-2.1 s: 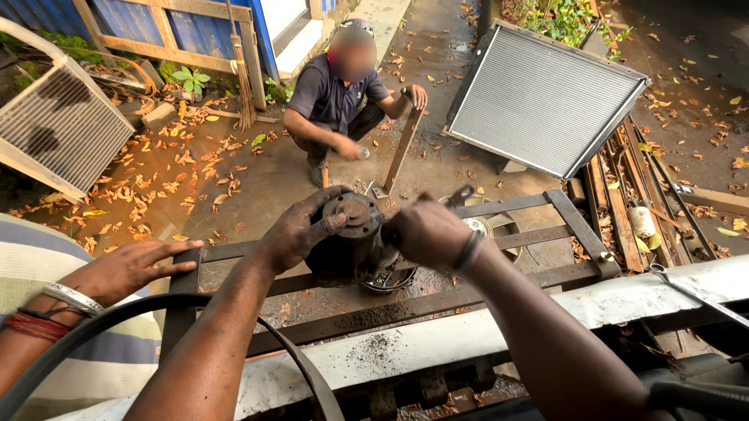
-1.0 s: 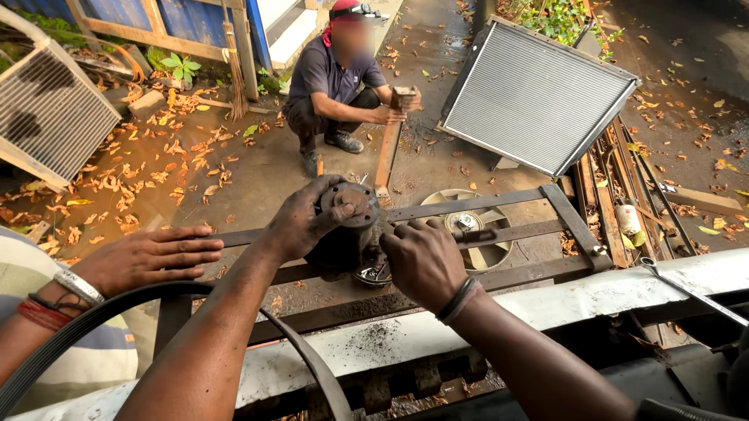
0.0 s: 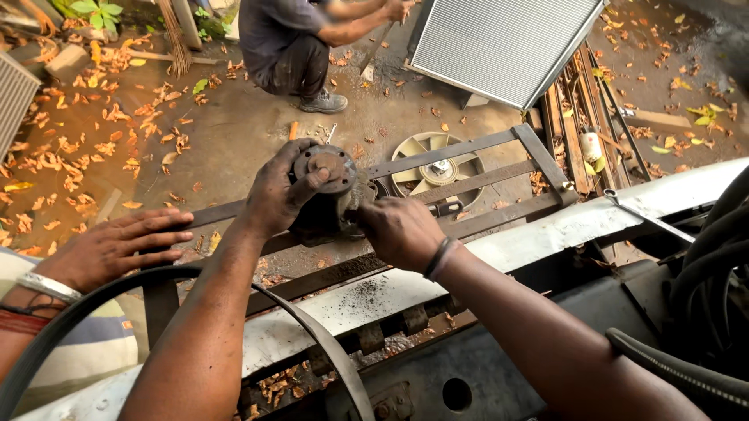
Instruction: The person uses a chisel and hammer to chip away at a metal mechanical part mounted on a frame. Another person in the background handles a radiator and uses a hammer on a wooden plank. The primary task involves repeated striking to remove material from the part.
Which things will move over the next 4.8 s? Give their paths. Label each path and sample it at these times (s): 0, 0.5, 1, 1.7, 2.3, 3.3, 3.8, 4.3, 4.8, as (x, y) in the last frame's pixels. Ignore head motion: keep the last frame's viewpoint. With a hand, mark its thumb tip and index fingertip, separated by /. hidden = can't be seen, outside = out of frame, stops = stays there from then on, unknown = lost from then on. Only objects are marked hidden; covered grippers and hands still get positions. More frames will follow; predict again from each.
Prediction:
flat metal chisel with dark handle: (412, 209) (400, 199) (422, 206) (380, 207) (377, 207) (413, 208) (412, 205) (417, 213) (417, 232)
left hand: (329, 174)/(318, 148) (325, 171)/(319, 145) (321, 172)/(316, 148) (309, 170)/(309, 147) (298, 170)/(306, 151) (301, 160)/(303, 158) (306, 160)/(307, 156) stops
right hand: (361, 223)/(363, 222) (366, 190)/(376, 192) (372, 219)/(369, 208) (371, 227)/(374, 221) (353, 213)/(366, 212) (357, 217)/(370, 227) (366, 216)/(357, 227) (365, 216)/(372, 231) (367, 219)/(377, 231)

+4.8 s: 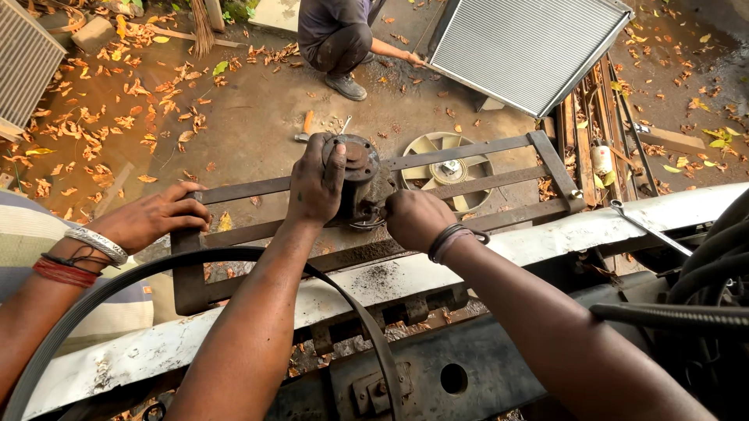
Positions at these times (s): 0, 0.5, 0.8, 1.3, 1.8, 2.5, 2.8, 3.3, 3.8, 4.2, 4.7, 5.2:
dark metal pump housing with round flange: (357, 179) (356, 180) (356, 179) (357, 179) (354, 179) (352, 181) (353, 179) (354, 178) (352, 180) (350, 179) (338, 176) (323, 170)
flat metal chisel with dark handle: (431, 222) (404, 219) (400, 215) (400, 215) (404, 217) (423, 218) (419, 215) (437, 173) (434, 208) (413, 189) (394, 180) (380, 162)
left hand: (341, 145)/(335, 138) (343, 146)/(337, 139) (345, 148)/(338, 141) (342, 148)/(336, 142) (343, 146)/(335, 142) (342, 148)/(334, 143) (342, 149)/(334, 147) (338, 148)/(335, 143) (340, 149)/(334, 142) (371, 182)/(327, 134) (342, 171)/(320, 133) (315, 150)/(298, 129)
right hand: (385, 206)/(392, 219) (375, 213)/(387, 225) (392, 208)/(395, 223) (392, 211)/(393, 225) (395, 212)/(395, 221) (397, 199)/(400, 217) (381, 205)/(378, 209) (397, 163)/(401, 180) (393, 198)/(398, 205) (411, 189)/(407, 188) (397, 184)/(397, 185) (387, 167)/(384, 167)

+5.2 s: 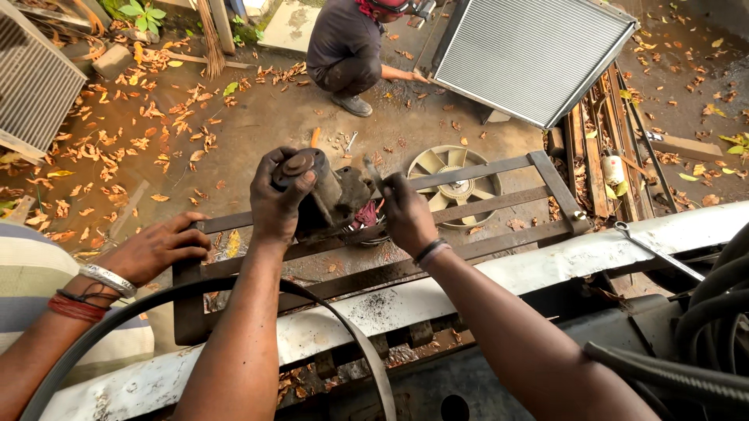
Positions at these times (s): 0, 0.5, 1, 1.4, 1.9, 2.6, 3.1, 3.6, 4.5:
flat metal chisel with dark handle: (379, 182) (366, 208) (367, 184) (362, 190) (373, 185) (389, 193) (388, 194) (391, 207) (409, 199)
left hand: (310, 176)/(294, 152) (307, 162)/(297, 151) (300, 147)/(299, 149) stops
right hand: (387, 188)/(384, 188) (362, 211)/(365, 208) (372, 198)/(371, 200) (369, 202)/(369, 202) (382, 197)/(382, 196) (377, 187)/(383, 193) (380, 189)/(380, 200) (368, 187)/(375, 205) (373, 182)/(379, 201)

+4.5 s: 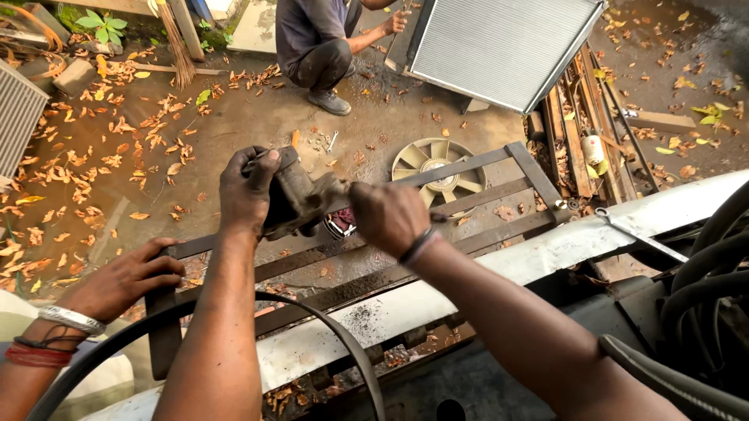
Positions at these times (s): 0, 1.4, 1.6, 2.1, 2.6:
dark metal pump housing with round flange: (293, 192) (324, 205) (329, 210) stops
flat metal chisel with dark handle: (392, 203) (409, 226) (406, 239) (368, 250) (403, 240)
left hand: (275, 156)/(270, 156) (344, 192)/(307, 163) (359, 207)/(319, 168) stops
right hand: (353, 189)/(361, 208) (365, 225)/(366, 231) (381, 235)/(377, 241) (353, 251)/(366, 257) (371, 234)/(369, 238)

